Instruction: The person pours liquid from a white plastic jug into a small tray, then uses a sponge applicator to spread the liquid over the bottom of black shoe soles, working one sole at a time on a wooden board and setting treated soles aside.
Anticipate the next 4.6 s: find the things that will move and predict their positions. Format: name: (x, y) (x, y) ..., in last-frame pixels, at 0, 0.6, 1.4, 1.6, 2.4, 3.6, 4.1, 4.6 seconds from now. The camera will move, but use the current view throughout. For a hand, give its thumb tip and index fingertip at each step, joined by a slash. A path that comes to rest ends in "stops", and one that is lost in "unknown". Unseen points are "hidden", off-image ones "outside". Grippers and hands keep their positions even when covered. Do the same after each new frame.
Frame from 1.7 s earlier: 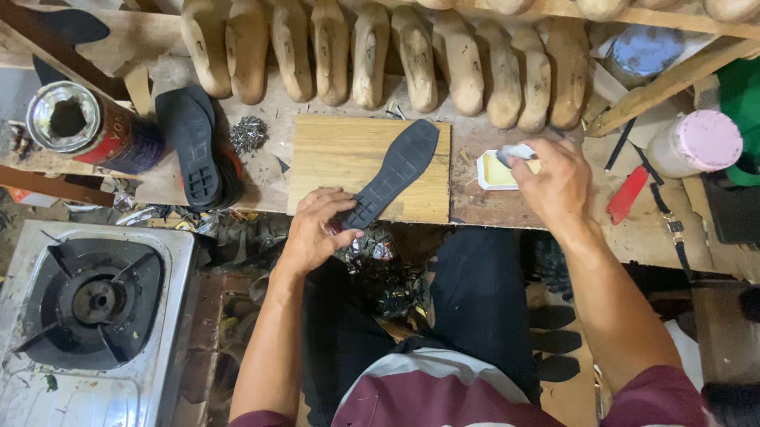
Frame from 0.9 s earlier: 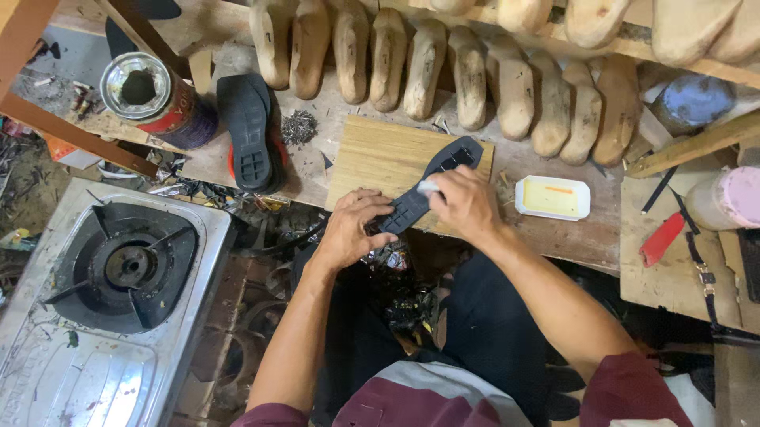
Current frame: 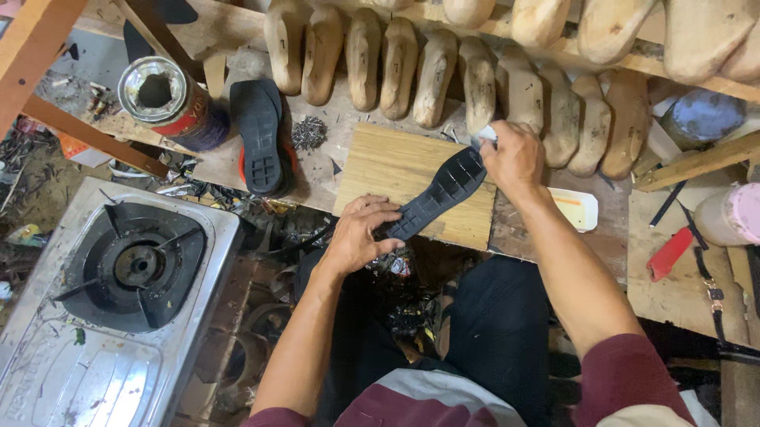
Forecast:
black shoe sole: (435, 197) (438, 198) (446, 193) (450, 181) (452, 181) (455, 178) (451, 189) (454, 193)
small white sponge applicator: (483, 138) (477, 185) (463, 173) (435, 188) (403, 224) (423, 198) (412, 241) (466, 222)
left hand: (401, 250)/(399, 217) (401, 251)/(399, 217) (404, 235)/(402, 196) (403, 234)/(400, 196) (391, 223)/(397, 187) (399, 226)/(398, 188) (401, 226)/(400, 189) (419, 251)/(415, 205)
right hand: (479, 136)/(482, 126) (475, 190)/(478, 183) (464, 179)/(465, 170) (434, 194)/(438, 189) (417, 231)/(408, 225) (420, 210)/(420, 204) (422, 241)/(417, 235) (461, 228)/(466, 220)

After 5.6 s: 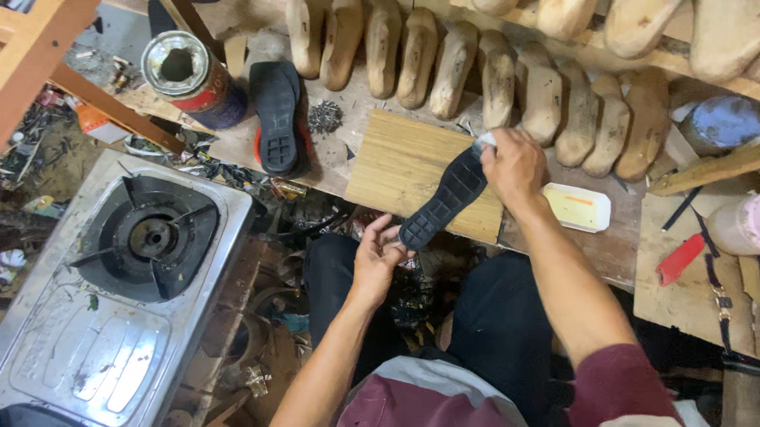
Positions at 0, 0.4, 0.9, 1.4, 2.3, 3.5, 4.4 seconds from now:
black shoe sole: (445, 198) (452, 199) (465, 211) (494, 234) outside outside hidden
small white sponge applicator: (484, 144) (495, 155) (497, 239) (520, 260) outside outside (580, 363)
left hand: (405, 241)/(392, 208) (408, 247)/(398, 214) (423, 264)/(417, 232) (453, 288)/(450, 257) (477, 388)/(489, 369) (437, 333)/(445, 319) (286, 150)/(271, 133)
right hand: (480, 144)/(485, 138) (496, 157)/(499, 150) (498, 242)/(512, 219) (493, 293)/(528, 262) outside outside (572, 357)/(575, 356)

